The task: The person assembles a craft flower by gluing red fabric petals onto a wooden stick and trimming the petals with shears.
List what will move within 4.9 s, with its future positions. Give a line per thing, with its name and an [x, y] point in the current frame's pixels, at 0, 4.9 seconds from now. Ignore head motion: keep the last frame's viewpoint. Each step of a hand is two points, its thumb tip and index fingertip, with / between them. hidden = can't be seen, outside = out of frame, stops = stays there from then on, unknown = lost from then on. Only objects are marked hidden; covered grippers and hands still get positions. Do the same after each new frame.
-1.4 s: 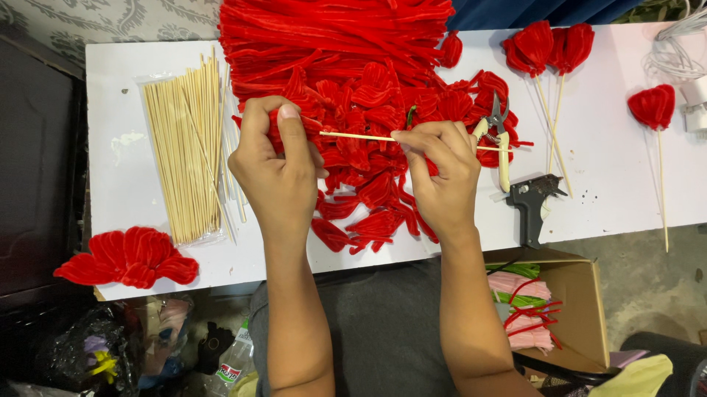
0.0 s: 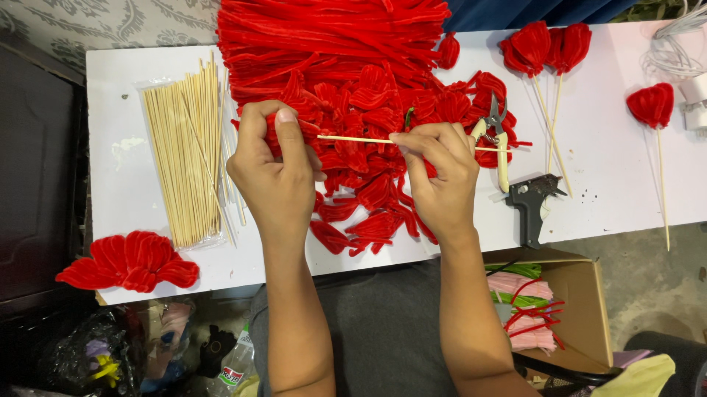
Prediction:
wooden stick with red petal flower head: [378, 141] [392, 122]
right hand: [406, 145]/[392, 140] [420, 130]/[409, 126]

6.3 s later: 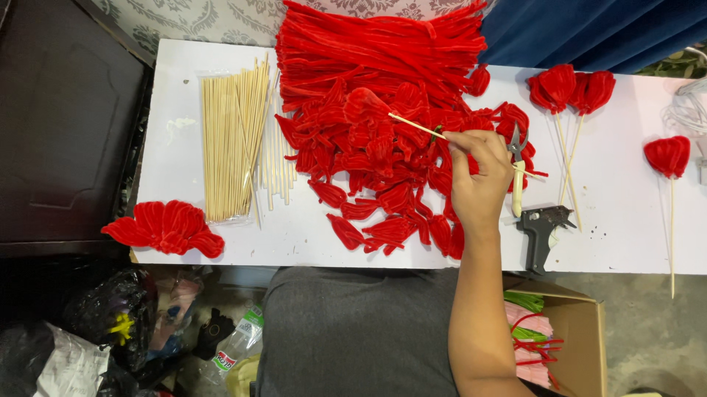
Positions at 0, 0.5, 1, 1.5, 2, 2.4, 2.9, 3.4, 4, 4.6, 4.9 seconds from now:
wooden stick with red petal flower head: [429, 131] [428, 132] [428, 132] [428, 132] [431, 132] [433, 132] [413, 142] [415, 141] [421, 143] stops
right hand: [453, 143]/[443, 136] [451, 143]/[441, 139] [451, 143]/[441, 139] [450, 144]/[442, 137] [452, 143]/[444, 136] [452, 143]/[444, 136] [431, 151]/[422, 145] [436, 150]/[425, 144] [442, 149]/[433, 145] stops

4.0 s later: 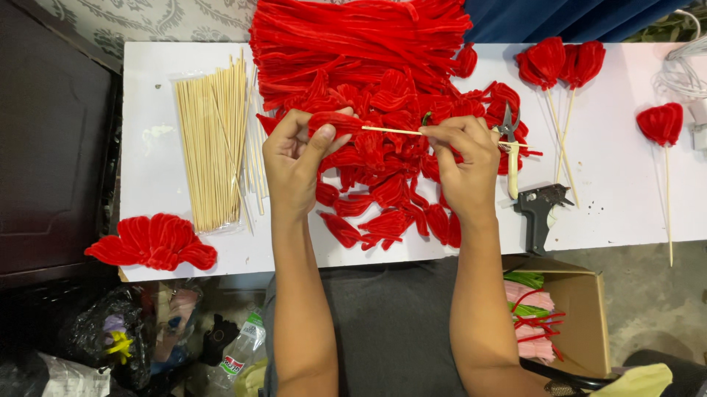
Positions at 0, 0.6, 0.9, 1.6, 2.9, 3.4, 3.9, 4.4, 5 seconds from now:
left hand: [335, 123]/[335, 129] [332, 121]/[337, 93] [333, 128]/[344, 103] [333, 124]/[340, 98] [330, 125]/[341, 102] stops

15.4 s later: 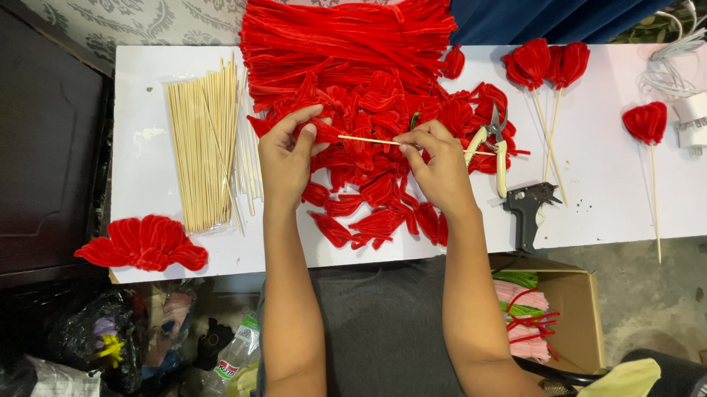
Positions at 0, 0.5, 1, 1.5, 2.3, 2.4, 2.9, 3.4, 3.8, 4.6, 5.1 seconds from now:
wooden stick with red petal flower head: [386, 142] [386, 142] [386, 142] [385, 144] [385, 158] [385, 159] [392, 162] stops
left hand: [311, 127]/[322, 105] [310, 126]/[322, 105] [311, 126]/[322, 105] [311, 126]/[323, 105] [319, 127]/[325, 100] [322, 127]/[316, 98] [341, 124]/[340, 112] [335, 121]/[338, 111] [336, 122]/[339, 113] stops
right hand: [404, 149]/[394, 143] [405, 149]/[394, 144] [404, 148]/[394, 143] [403, 150]/[393, 144] [384, 164]/[375, 153] [379, 163]/[372, 152] [374, 159]/[363, 155] [376, 154]/[367, 142] [378, 153]/[366, 147] stops

